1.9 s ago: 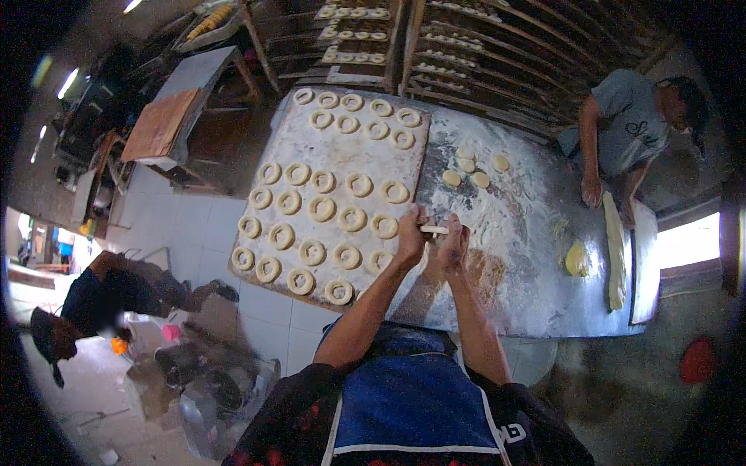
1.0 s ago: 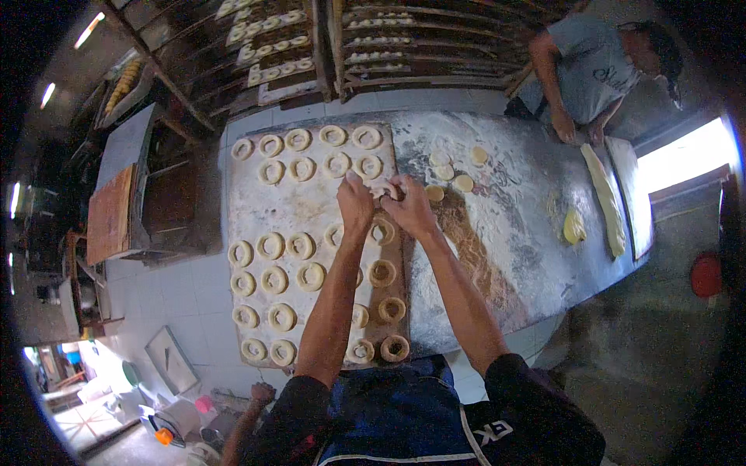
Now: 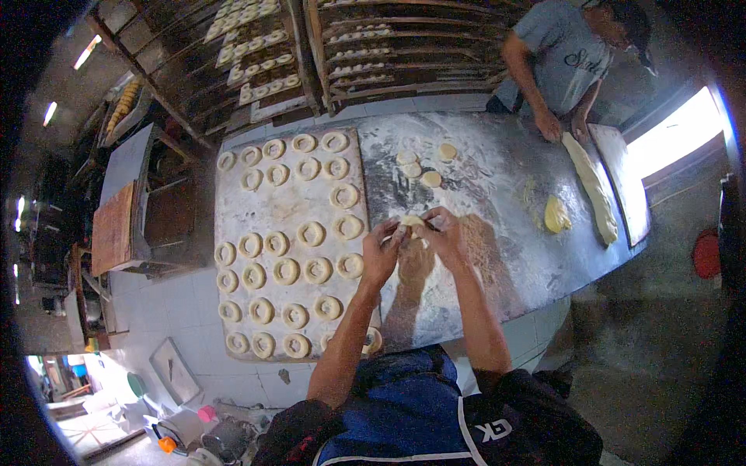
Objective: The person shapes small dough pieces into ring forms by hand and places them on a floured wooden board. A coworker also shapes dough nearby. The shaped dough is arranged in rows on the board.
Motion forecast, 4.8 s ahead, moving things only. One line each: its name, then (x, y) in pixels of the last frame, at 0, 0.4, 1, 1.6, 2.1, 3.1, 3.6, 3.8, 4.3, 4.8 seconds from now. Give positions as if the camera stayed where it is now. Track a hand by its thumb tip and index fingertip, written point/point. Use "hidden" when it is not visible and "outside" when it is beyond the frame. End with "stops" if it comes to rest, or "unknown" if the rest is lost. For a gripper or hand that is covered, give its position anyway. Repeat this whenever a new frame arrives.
small dough piece shaped into a ring: (411, 223) (422, 245) (440, 256) (412, 259) (378, 260) (316, 200) (309, 200) stops
small dough piece shaped into a ring: (431, 178) (431, 178) (431, 178) (431, 178) (431, 178) (432, 179) (432, 185) (416, 206) (431, 250) (430, 257)
left hand: (401, 229)/(399, 223) (420, 244)/(416, 240) (427, 256)/(418, 245) (392, 242)/(402, 253) (355, 243)/(369, 254) (307, 196)/(299, 195) (371, 235)/(364, 227) (396, 228)/(391, 223) (417, 245)/(415, 236) (408, 252)/(399, 235)
right hand: (418, 227)/(424, 219) (426, 249)/(434, 223) (442, 243)/(432, 257) (412, 258)/(414, 248) (385, 262)/(383, 249) (438, 183)/(443, 173) (434, 184)/(439, 174) (422, 207)/(428, 195) (426, 252)/(441, 225) (440, 220)/(421, 235)

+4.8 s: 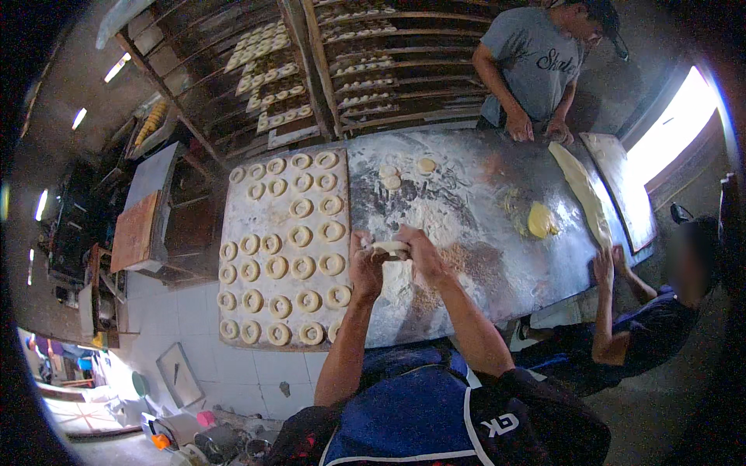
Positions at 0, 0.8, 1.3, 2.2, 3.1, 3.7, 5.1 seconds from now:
small dough piece shaped into a ring: (388, 247) (375, 260) (363, 256) (286, 249) (276, 213) stops
small dough piece shaped into a ring: (390, 182) (390, 182) (390, 182) (390, 182) (412, 185) (369, 233) (360, 249)
left hand: (374, 246)/(368, 232) (371, 245)/(365, 244) (349, 251)/(351, 252) (272, 237)/(285, 248) (299, 214)/(292, 207) (374, 230)/(375, 224) (350, 243)/(347, 245)
right hand: (405, 219)/(392, 235) (394, 255)/(401, 246) (375, 264)/(383, 254) (294, 238)/(297, 240) (411, 194)/(417, 186) (379, 237)/(383, 214) (381, 261)/(387, 243)

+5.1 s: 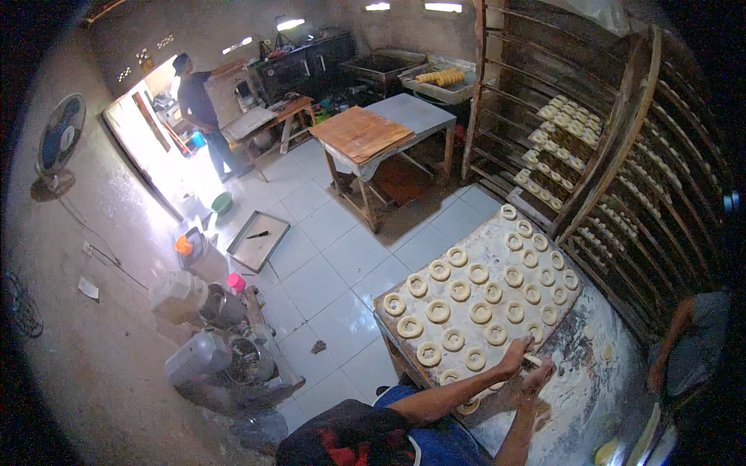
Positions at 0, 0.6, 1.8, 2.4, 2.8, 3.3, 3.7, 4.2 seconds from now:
small dough piece shaped into a ring: (533, 359) (504, 308) (504, 255) stops
small dough piece shaped into a ring: (590, 331) (590, 331) (572, 336) (580, 376) (572, 380) (557, 376) (542, 362) (500, 280)
left hand: (536, 351)/(532, 349) (506, 302)/(498, 308) (555, 323)/(555, 319) (569, 368)/(572, 359) (563, 372)/(566, 360) (557, 354)/(549, 367) (539, 340)/(535, 352) (491, 268)/(492, 283)
right hand: (524, 376)/(539, 370) (506, 314)/(505, 319) (568, 344)/(578, 346) (566, 380)/(583, 374) (583, 376)/(567, 377) (560, 371)/(547, 374) (553, 358)/(537, 363) (507, 274)/(502, 294)

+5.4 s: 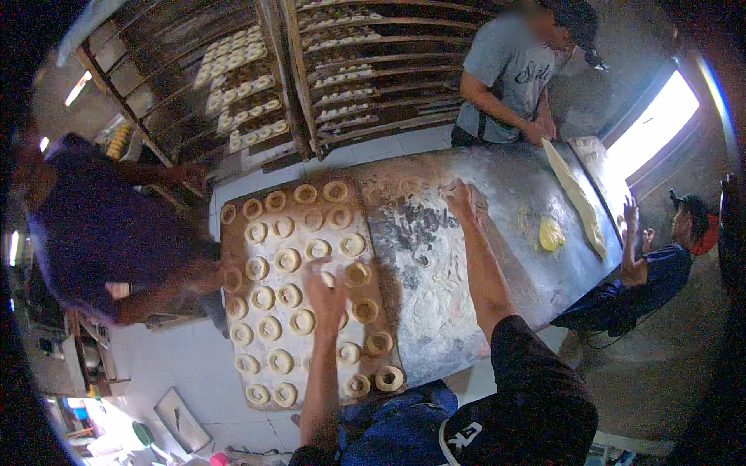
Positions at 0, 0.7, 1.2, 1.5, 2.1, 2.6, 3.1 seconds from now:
small round dough piece: (450, 190) (464, 281) (459, 298) (440, 306) (414, 312) (355, 282) (291, 249)
left hand: (340, 271)/(327, 261) (449, 276)/(445, 272) (432, 287)/(424, 278) (426, 299)/(413, 282) (393, 291)/(393, 292) (338, 256)/(349, 267) (283, 228)/(293, 234)
right hand: (445, 197)/(454, 186) (457, 279)/(460, 269) (452, 296)/(448, 269) (445, 278)/(434, 277) (416, 285)/(406, 298) (357, 262)/(365, 275) (295, 230)/(304, 247)

